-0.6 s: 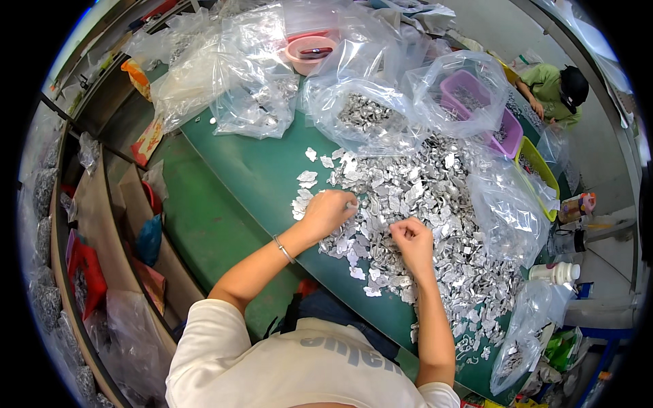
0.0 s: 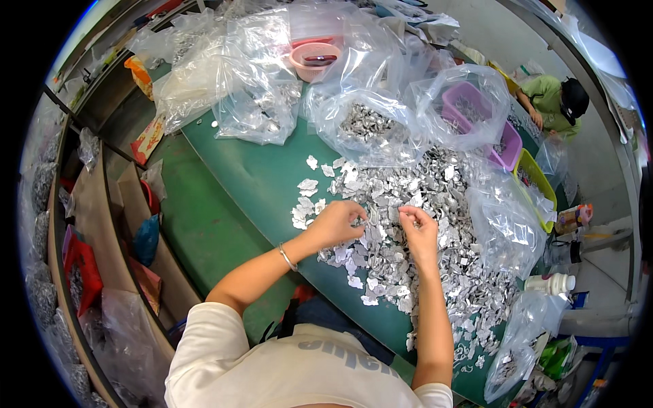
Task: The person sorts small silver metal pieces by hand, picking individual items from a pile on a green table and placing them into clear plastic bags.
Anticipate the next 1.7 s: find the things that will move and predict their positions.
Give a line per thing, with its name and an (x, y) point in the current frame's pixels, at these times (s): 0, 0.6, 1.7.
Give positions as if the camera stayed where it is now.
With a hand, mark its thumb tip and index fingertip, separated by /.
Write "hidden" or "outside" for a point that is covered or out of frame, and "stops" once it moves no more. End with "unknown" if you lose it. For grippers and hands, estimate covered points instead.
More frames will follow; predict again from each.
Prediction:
small silver metal piece: (359, 220) (369, 178) hidden
left hand: (363, 222)/(361, 217) (368, 187)/(368, 177) (352, 183)/(359, 182)
right hand: (399, 214)/(401, 210) (394, 209)/(400, 208) (383, 193)/(390, 190)

